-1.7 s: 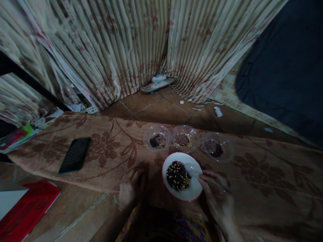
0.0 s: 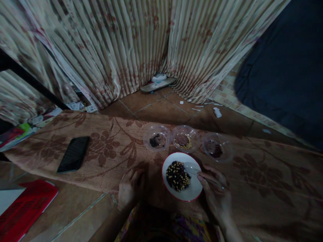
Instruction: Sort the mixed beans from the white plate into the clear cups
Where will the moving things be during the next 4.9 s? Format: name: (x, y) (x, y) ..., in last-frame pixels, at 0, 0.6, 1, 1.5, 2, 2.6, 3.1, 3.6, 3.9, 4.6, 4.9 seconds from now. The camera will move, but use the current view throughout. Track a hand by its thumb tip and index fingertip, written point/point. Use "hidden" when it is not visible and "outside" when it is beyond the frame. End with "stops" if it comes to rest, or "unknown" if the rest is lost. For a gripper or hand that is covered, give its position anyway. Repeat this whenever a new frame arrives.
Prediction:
metal tweezers: (204, 176) (204, 176) (209, 177) (251, 170) (203, 176) (202, 176) (211, 176) (235, 174) (202, 176) stops
right hand: (200, 177)/(198, 175) (201, 177)/(199, 176) (206, 177)/(205, 176) (237, 162)/(237, 162) (198, 176)/(196, 173) (198, 176)/(195, 175) (209, 175)/(208, 173) (224, 170)/(223, 167) (198, 176)/(195, 173) (196, 177)/(194, 174) (196, 178)/(194, 175)

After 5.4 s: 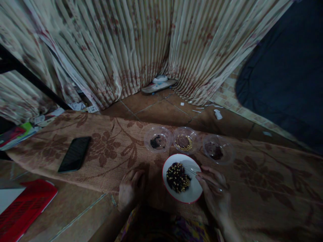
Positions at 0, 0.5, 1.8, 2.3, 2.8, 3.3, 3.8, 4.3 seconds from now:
metal tweezers: (202, 177) (201, 178) (199, 176) (199, 176) (200, 176) (218, 164) (199, 174) (197, 175)
right hand: (199, 178)/(197, 176) (197, 179)/(195, 177) (196, 177)/(193, 174) (195, 177)/(193, 175) (197, 177)/(194, 175) (207, 161)/(205, 158) (194, 175)/(192, 173) (193, 176)/(191, 173)

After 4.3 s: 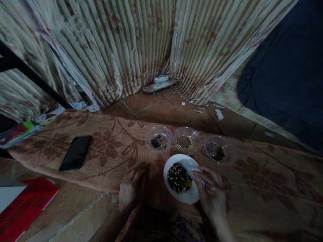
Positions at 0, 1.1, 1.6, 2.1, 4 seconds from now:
metal tweezers: (199, 175) (200, 177) (200, 177) hidden (207, 171)

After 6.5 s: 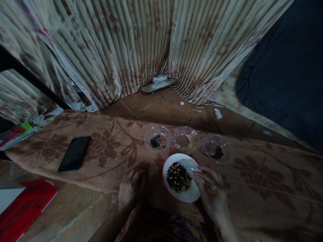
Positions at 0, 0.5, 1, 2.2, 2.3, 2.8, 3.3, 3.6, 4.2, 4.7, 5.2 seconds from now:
metal tweezers: (199, 175) (198, 175) (206, 174) (202, 178) (202, 178) (202, 179) (247, 173) (254, 172) (207, 179) stops
right hand: (194, 177)/(192, 174) (193, 177)/(192, 174) (201, 173)/(198, 169) (198, 178)/(196, 176) (198, 178)/(196, 176) (198, 179)/(197, 177) (233, 167)/(231, 166) (242, 165)/(239, 164) (203, 180)/(200, 177) (201, 179)/(198, 177) (200, 180)/(198, 177)

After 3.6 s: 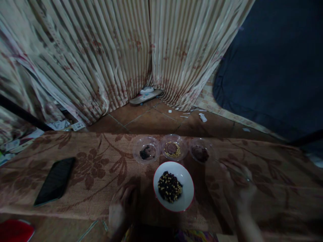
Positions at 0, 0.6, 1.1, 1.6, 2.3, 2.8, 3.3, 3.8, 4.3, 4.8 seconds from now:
metal tweezers: (232, 169) (196, 184) (194, 183) (194, 184) (229, 177) (196, 184) (195, 184) (227, 176) (219, 179) (196, 184)
right hand: (222, 164)/(221, 164) (192, 185)/(190, 183) (191, 185)/(189, 183) (190, 186)/(188, 183) (215, 172)/(214, 171) (192, 186)/(189, 184) (190, 185)/(189, 184) (214, 172)/(212, 172) (209, 176)/(207, 175) (193, 186)/(191, 186)

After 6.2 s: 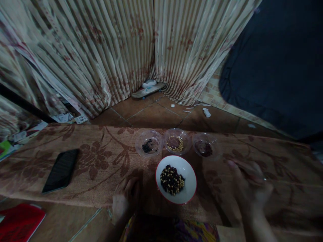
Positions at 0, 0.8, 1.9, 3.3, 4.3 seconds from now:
metal tweezers: (245, 169) (201, 184) (199, 183) (207, 186) (200, 183)
right hand: (228, 162)/(226, 163) (197, 184)/(196, 184) (194, 184)/(193, 182) (201, 186)/(200, 185) (196, 184)/(196, 184)

